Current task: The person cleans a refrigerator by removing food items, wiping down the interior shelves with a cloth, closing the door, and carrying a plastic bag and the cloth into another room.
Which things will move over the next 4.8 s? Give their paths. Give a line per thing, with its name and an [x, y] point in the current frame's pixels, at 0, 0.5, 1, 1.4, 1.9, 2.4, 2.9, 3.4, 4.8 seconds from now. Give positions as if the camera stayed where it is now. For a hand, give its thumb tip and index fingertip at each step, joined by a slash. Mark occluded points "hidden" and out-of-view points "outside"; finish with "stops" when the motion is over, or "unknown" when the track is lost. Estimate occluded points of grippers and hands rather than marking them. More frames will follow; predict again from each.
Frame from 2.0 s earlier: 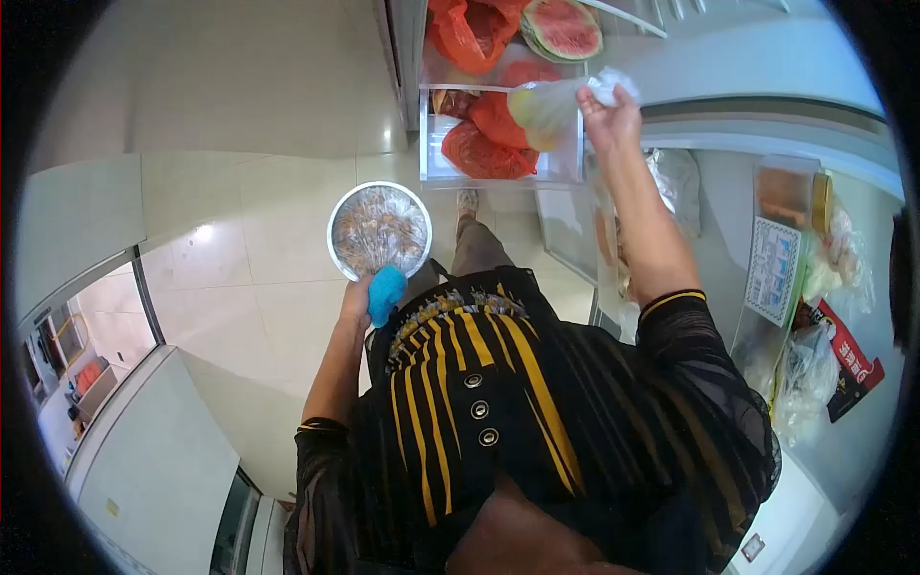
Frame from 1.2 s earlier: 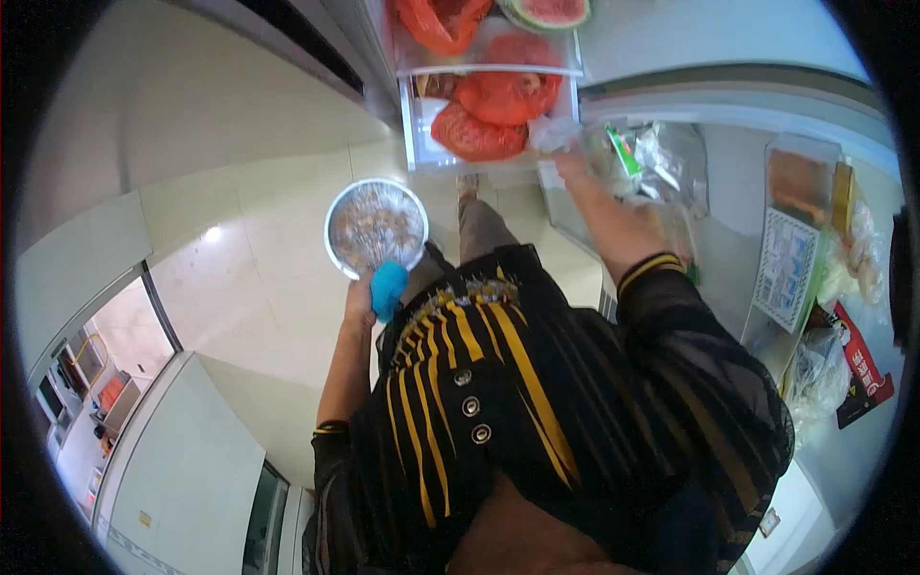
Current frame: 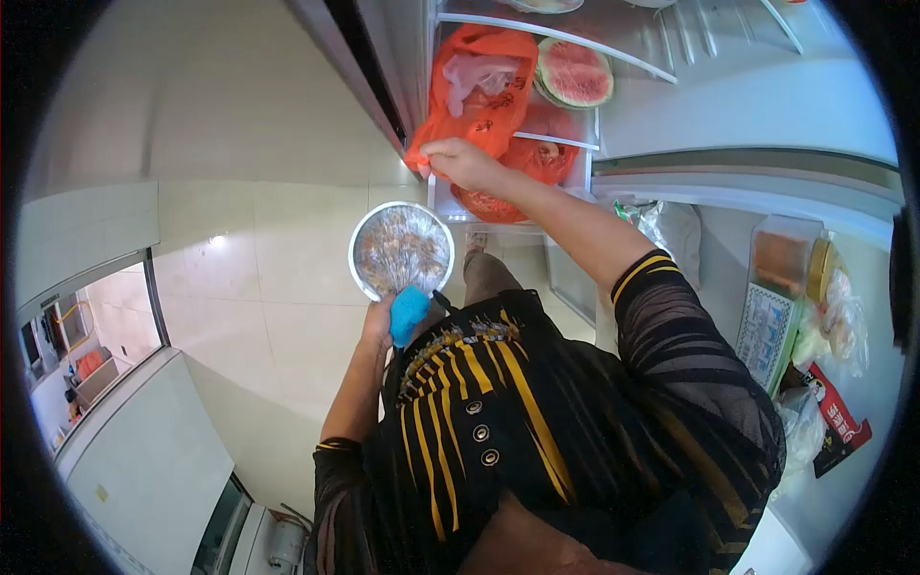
metal bowl covered in plastic wrap: [401, 252] [426, 255] [494, 213] [513, 197] [506, 176] [496, 186] [491, 188] [459, 201] [439, 231]
blue cleaning cloth: [408, 313] [401, 319] [426, 263] [440, 235] [453, 238] [467, 259] [468, 256] [474, 266] [477, 278]
orange plastic carrier bag: [476, 89] [482, 108] [494, 93] [487, 82] [487, 69] [493, 85] [505, 93] [527, 141] [399, 190]
translucent bag with pink produce: [476, 78] [476, 78] [476, 78] [476, 78] [483, 94] [506, 62] [608, 75] [662, 78] [522, 116]
left hand: [394, 293]/[404, 290] [393, 292]/[398, 286] [435, 238]/[446, 220] [455, 206]/[462, 185] [449, 208]/[454, 205] [456, 232]/[455, 217] [458, 229]/[458, 222] [458, 244]/[449, 235] [452, 260]/[451, 262]
right hand: [434, 159]/[427, 170] [466, 165]/[457, 156] [505, 192]/[488, 187] [493, 172]/[478, 176] [476, 83]/[479, 79] [496, 45]/[490, 46] [599, 11]/[607, 30] [682, 29]/[684, 41] [529, 134]/[528, 132]

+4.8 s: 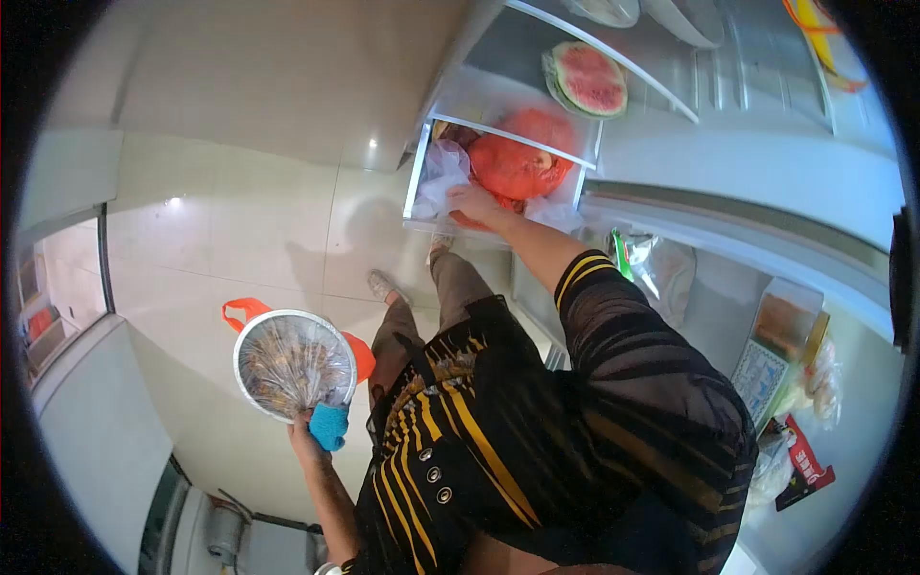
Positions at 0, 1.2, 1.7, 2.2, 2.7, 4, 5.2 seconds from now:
metal bowl covered in plastic wrap: [295, 365] [326, 331] [349, 314] [351, 296] [351, 286] [344, 333] [332, 362]
blue cleaning cloth: [329, 425] [342, 405] [344, 396] [350, 397] [349, 400] [349, 394] [350, 390]
orange plastic carrier bag: [253, 310] [323, 290] [328, 269] [337, 255] [353, 269] [344, 258] [312, 259]
cut watermelon half: [586, 79] [578, 76] [543, 42] [522, 4] stops
bunch of round orange produce: hidden hidden [597, 50] [597, 50] hidden [538, 138] [451, 123]
left hand: [302, 409]/[306, 399] [307, 386]/[322, 380] [319, 377]/[320, 366] [319, 379]/[326, 374] [317, 379]/[327, 371] [319, 375]/[328, 366] [325, 375]/[334, 367]
right hand: [449, 203]/[449, 198] [617, 100]/[597, 101] [553, 57]/[542, 51] [546, 29]/[533, 28] [590, 40]/[583, 42] [549, 124]/[550, 123] [467, 291]/[462, 295]

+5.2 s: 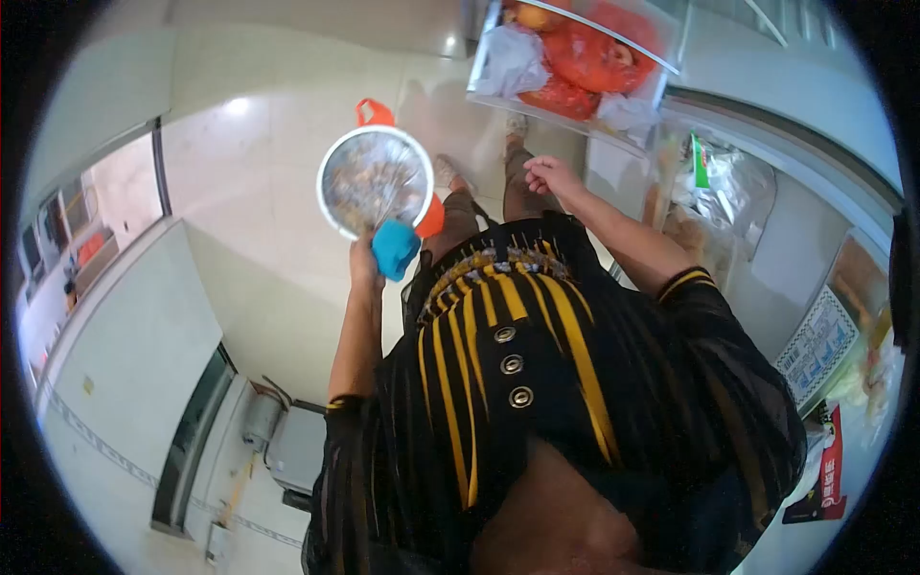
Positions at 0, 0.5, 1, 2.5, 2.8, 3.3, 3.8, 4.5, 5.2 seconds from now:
metal bowl covered in plastic wrap: [375, 183] [387, 183] [440, 156] outside stops
blue cleaning cloth: [395, 249] [386, 263] [415, 240] [447, 218] [413, 246] [409, 249] [428, 220] [431, 225] [436, 229]
clear bag with yellow-green produce: [625, 115] [625, 115] [625, 115] [625, 115] [625, 115] [625, 115] [625, 115] [626, 46] [626, 52]
orange plastic carrier bag: [377, 115] [387, 91] [420, 74] [475, 125] [447, 146] [424, 147] [455, 124] [465, 128] [458, 135]
translucent bag with pink produce: [510, 62] [510, 62] [510, 62] [510, 62] [510, 62] [510, 62] [510, 62] [510, 62] [529, 11]
clear crisper drawer: [569, 79] [569, 79] [569, 79] [569, 79] [569, 79] [564, 80] [569, 69] [576, 40] [572, 37]
left hand: [372, 229]/[383, 224] [370, 241]/[380, 221] [400, 212]/[409, 205] [439, 185]/[440, 185] [406, 213]/[408, 212] [402, 219]/[402, 219] [421, 190]/[422, 192] [422, 195]/[423, 196] [427, 199]/[428, 200]
right hand: [532, 165]/[526, 170] [445, 187]/[445, 171] [489, 192]/[493, 167] [549, 62]/[539, 56] [522, 145]/[516, 149] [552, 117]/[551, 116] [566, 107]/[566, 102] [606, 55]/[612, 54] [556, 20]/[562, 21]

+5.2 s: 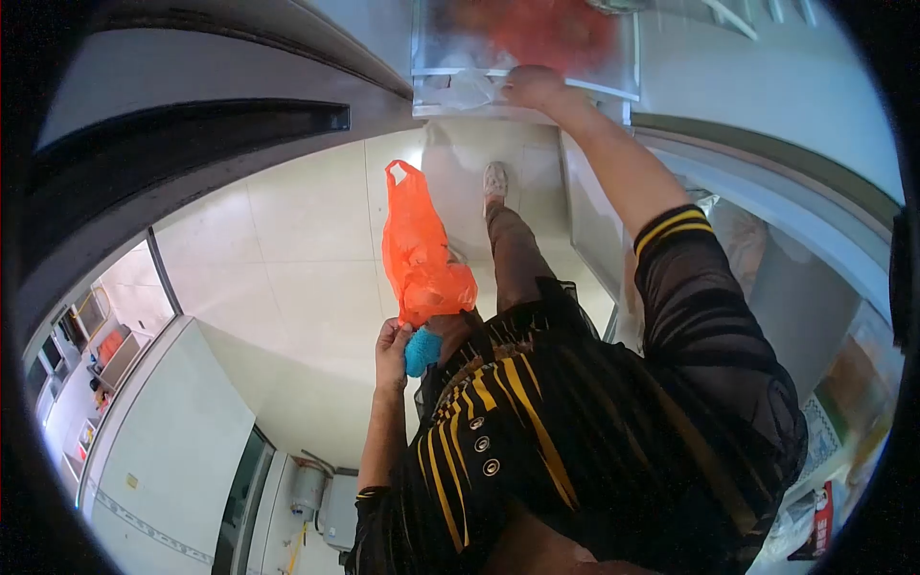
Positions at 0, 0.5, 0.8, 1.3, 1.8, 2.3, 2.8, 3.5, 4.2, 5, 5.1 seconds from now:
blue cleaning cloth: [423, 351] [421, 350] [413, 346] [427, 348] [402, 321] [498, 272] [600, 82] [446, 10] outside [423, 6] outside
orange plastic carrier bag: [423, 250] [422, 244] [421, 238] [426, 238] [413, 248] [386, 265] [368, 230] [381, 220] [388, 220] [370, 215] [374, 213]
translucent bag with pink produce: [463, 89] [469, 32] stops
left hand: [408, 324]/[409, 324] [408, 322]/[409, 323] [399, 318]/[400, 319] [413, 321]/[416, 319] [376, 303]/[380, 299] [367, 339]/[365, 330] [306, 337]/[314, 309] [323, 340]/[329, 322] [321, 334]/[328, 320] stops
right hand: [494, 91]/[502, 86] [499, 89]/[504, 95] [523, 128]/[515, 129] [517, 88]/[512, 80] [464, 247]/[459, 239] [513, 245]/[503, 235] [620, 61]/[628, 52] [461, 45]/[457, 21] outside [430, 40]/[412, 20] [417, 16]/outside

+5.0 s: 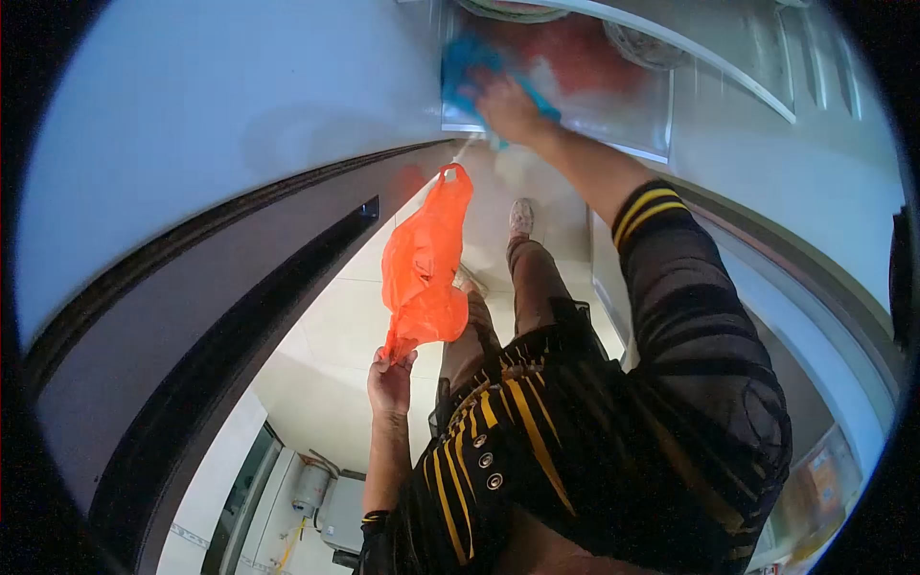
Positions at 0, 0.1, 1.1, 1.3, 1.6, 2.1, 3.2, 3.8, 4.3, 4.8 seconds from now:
blue cleaning cloth: [477, 75] [481, 45] [460, 78] [599, 92] [583, 107] [613, 130] [618, 130] hidden [866, 176] [823, 343]
orange plastic carrier bag: [427, 266] [430, 264] [430, 268] [426, 273] [433, 272] [441, 309] [426, 318] [421, 346] [407, 365] [424, 362]
left hand: [385, 361]/[389, 352] [386, 360]/[390, 350] [385, 357]/[389, 348] [386, 357]/[390, 348] [385, 357]/[391, 347] [390, 356]/[397, 344] [385, 355]/[392, 345] [370, 386]/[378, 377] [372, 387]/[379, 397] [384, 385]/[394, 386]
right hand: [483, 109]/[467, 87] [471, 82]/[462, 58] [462, 123]/[453, 98] [592, 127]/[593, 105] [551, 130]/[557, 109] [677, 138]/[671, 120] [634, 108]/[615, 89] unknown

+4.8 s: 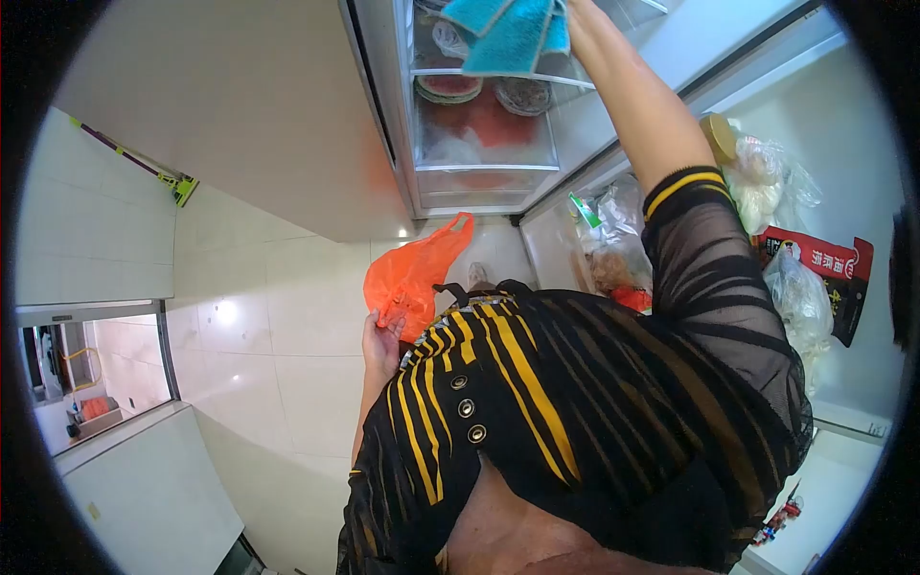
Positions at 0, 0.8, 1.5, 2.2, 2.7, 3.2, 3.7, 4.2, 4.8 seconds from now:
blue cleaning cloth: [507, 32] [526, 326] [527, 257] [522, 125] [533, 116] [539, 116] [518, 151] [552, 55] [518, 49]
orange plastic carrier bag: [407, 282] [405, 294] [405, 283] [441, 228] [443, 221] [444, 218] [444, 216] [423, 222] [426, 227]
orange juice bottle: hidden [475, 164] [503, 164] [513, 83] [523, 66] [530, 59] [538, 35] stops
left hand: [372, 311]/[381, 315] [369, 311]/[376, 319] [375, 311]/[383, 313] [399, 274]/[408, 275] [417, 264]/[425, 268] [421, 257]/[429, 260] [409, 253]/[410, 262] [386, 252]/[393, 257] [390, 256]/[398, 259]
right hand: outside [513, 289]/[500, 293] [508, 212]/[502, 224] [514, 90]/[508, 100] [523, 75]/[516, 85] [546, 87]/[536, 96] [541, 114]/[528, 122] [528, 69]/[538, 59] [508, 69]/[506, 58]

